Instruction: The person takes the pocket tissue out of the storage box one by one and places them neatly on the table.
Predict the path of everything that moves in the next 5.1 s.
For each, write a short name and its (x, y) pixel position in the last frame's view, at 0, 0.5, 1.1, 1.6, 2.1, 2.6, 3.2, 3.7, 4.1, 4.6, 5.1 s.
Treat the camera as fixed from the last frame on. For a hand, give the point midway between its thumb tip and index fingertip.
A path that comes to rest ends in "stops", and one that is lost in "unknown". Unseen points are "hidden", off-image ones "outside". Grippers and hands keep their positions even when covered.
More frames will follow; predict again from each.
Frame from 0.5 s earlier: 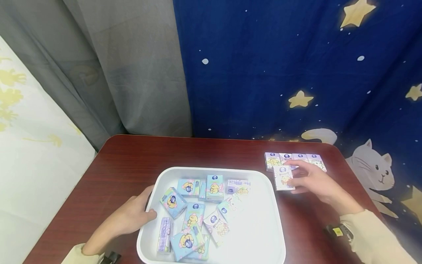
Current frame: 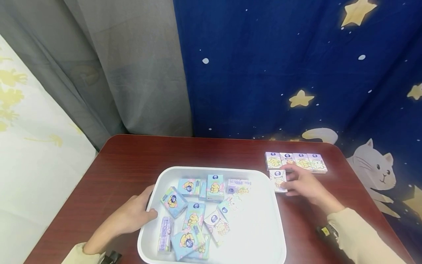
purple pocket tissue pack: (239, 186) (239, 186) (239, 186) (239, 186) (239, 186) (234, 188) (239, 188) (250, 183) (257, 181) (268, 181) (278, 180)
left hand: (153, 199) (153, 200) (153, 195) (156, 185) (159, 182) (159, 183) (159, 183) (155, 182) (155, 185) stops
right hand: (279, 178) (279, 177) (280, 177) (268, 169) (238, 185) (233, 190) (234, 183) (245, 177) (253, 175) (266, 175) (277, 174)

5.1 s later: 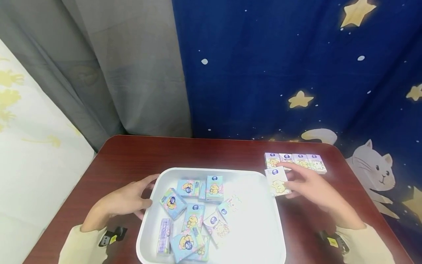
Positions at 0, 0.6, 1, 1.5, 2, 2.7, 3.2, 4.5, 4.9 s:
purple pocket tissue pack: (278, 181) (295, 186) (299, 190) (298, 190) (298, 190) (298, 190) (298, 190) (293, 183) (293, 183)
right hand: (277, 175) (295, 181) (301, 187) (301, 188) (300, 186) (301, 187) (303, 188) (298, 183) (297, 182)

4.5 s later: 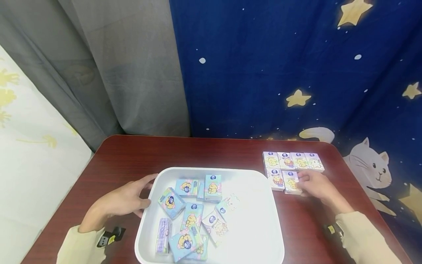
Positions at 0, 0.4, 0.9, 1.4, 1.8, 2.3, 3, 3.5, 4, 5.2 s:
right hand: (296, 181) (295, 180) (295, 180) (298, 178) (292, 173) (269, 179) (243, 197) (226, 215) (214, 225) (210, 228)

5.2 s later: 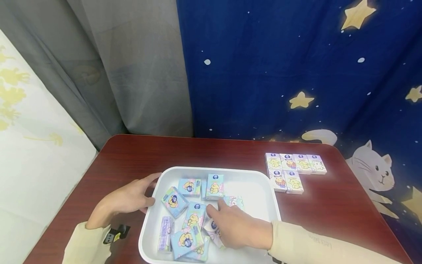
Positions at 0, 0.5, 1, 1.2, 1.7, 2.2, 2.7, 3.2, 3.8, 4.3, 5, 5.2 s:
purple pocket tissue pack: (215, 232) (215, 234) (217, 235) (220, 235) (226, 231) (235, 222) (245, 213) (253, 204) (265, 194) (281, 187) (301, 184) (306, 182)
right hand: (212, 227) (212, 229) (212, 232) (216, 232) (219, 225) (229, 217) (239, 207) (250, 198) (264, 189) (280, 182) (299, 179) (304, 179)

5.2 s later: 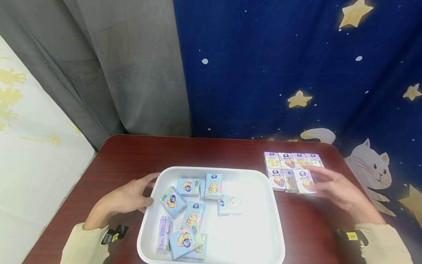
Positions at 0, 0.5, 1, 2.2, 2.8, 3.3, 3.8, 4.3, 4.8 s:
right hand: (302, 178) (310, 176) (312, 178) (313, 178) (312, 178) (311, 172) (278, 172) (242, 183) (211, 198)

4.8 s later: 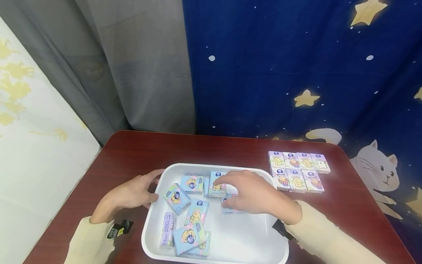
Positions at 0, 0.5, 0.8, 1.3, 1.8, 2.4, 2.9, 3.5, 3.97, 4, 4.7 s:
purple pocket tissue pack: (168, 230) (168, 230) (168, 230) (168, 230) (167, 232) (170, 229) (177, 212) (202, 197) (219, 191) (221, 190) (250, 185)
right hand: (215, 196) (196, 216) (184, 222) (167, 225) (165, 229) (169, 224) (178, 210) (200, 201) (216, 195) (217, 195) (241, 184)

